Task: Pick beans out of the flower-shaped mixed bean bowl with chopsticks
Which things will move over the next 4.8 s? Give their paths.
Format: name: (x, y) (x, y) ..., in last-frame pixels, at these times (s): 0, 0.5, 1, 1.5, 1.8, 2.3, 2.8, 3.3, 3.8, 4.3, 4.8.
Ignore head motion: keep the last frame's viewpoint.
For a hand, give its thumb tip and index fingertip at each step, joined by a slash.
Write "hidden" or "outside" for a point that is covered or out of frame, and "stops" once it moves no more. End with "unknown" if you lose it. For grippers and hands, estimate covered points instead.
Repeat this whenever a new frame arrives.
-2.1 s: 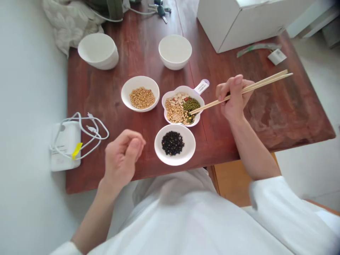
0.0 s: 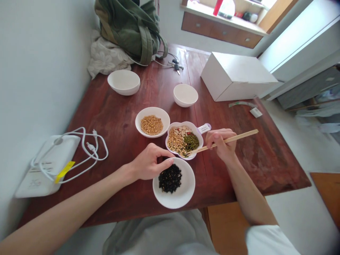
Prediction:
right hand: (213, 134)/(209, 149) (212, 135)/(207, 150) (207, 140)/(199, 152) (223, 137)/(202, 153) (220, 136)/(201, 152) (217, 134)/(200, 146) (210, 136)/(205, 145) (209, 143)/(206, 151) (207, 146)/(205, 151) stops

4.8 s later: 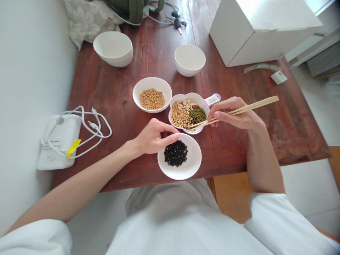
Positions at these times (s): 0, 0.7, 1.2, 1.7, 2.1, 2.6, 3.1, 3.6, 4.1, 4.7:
pair of wooden chopsticks: (234, 113) (234, 112) (233, 112) (237, 110) (232, 123) (202, 146) (206, 155) (240, 130) (213, 110) (203, 90)
left hand: (180, 138)/(181, 138) (180, 137)/(181, 138) (180, 138)/(181, 138) (179, 137)/(181, 137) (179, 136)/(182, 135) (179, 136)/(180, 138) (179, 136)/(182, 135) (180, 136)/(182, 135) (178, 137)/(180, 131) (182, 134)/(182, 132)
right hand: (213, 117)/(211, 123) (212, 116)/(210, 123) (211, 115)/(210, 122) (219, 112)/(215, 118) (205, 133)/(209, 142) (179, 160)/(185, 153) (187, 164)/(186, 163) (199, 147)/(200, 149) (186, 132)/(188, 130) (180, 131)/(179, 122)

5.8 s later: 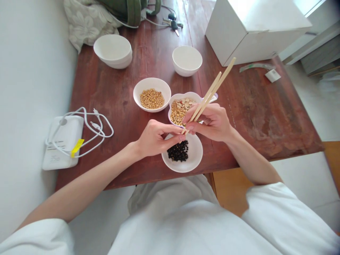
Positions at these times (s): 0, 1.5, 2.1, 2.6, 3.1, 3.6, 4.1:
pair of wooden chopsticks: (206, 101) (216, 117) (226, 101) (227, 105) (226, 110) (226, 114) (227, 117)
left hand: (185, 140)/(188, 135) (182, 145)/(189, 142) (177, 135)/(178, 131) stops
right hand: (186, 134)/(184, 125) (191, 137)/(191, 138) (205, 114)/(203, 114) (200, 118)/(200, 116) (197, 119)/(201, 115) (196, 120)/(199, 117) (197, 121)/(198, 118)

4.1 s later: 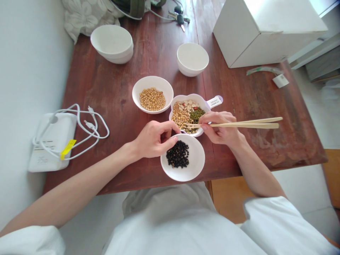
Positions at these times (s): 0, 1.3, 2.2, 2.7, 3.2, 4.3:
pair of wooden chopsticks: (234, 125) (239, 105) (224, 90) (234, 97) (244, 99) (226, 115)
left hand: (178, 139)/(179, 135) (179, 129)/(180, 126) (179, 131)/(181, 137) (179, 129)/(180, 139) (180, 129)/(181, 132) (177, 125)/(175, 124)
right hand: (200, 126)/(201, 124) (208, 123)/(202, 122) (187, 128)/(182, 116) (186, 127)/(183, 120) (194, 123)/(190, 123) (196, 126)/(194, 125)

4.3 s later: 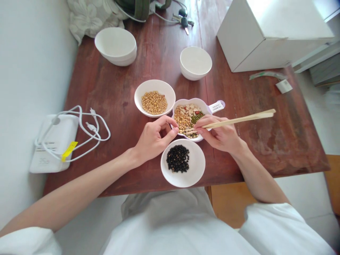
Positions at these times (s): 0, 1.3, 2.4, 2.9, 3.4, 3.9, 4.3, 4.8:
pair of wooden chopsticks: (228, 123) (238, 107) (232, 111) (232, 112) (229, 112) (229, 111) (246, 108) (235, 118)
left hand: (179, 130)/(176, 128) (181, 133)/(175, 135) (181, 134)/(176, 140) stops
right hand: (198, 131)/(196, 130) (204, 123)/(201, 124) (201, 126)/(199, 127) (201, 126)/(199, 127) (201, 126)/(200, 127) (201, 125)/(199, 126) (211, 123)/(208, 123) (202, 130)/(202, 129)

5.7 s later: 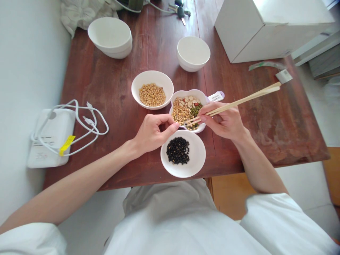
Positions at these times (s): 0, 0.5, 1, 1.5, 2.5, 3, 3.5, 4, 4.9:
pair of wooden chopsticks: (232, 105) (232, 104) (236, 100) (258, 94) (234, 98) stops
right hand: (201, 119)/(200, 118) (200, 118)/(200, 119) (203, 115)/(202, 116) (227, 115)/(223, 112) (203, 116)/(204, 117) stops

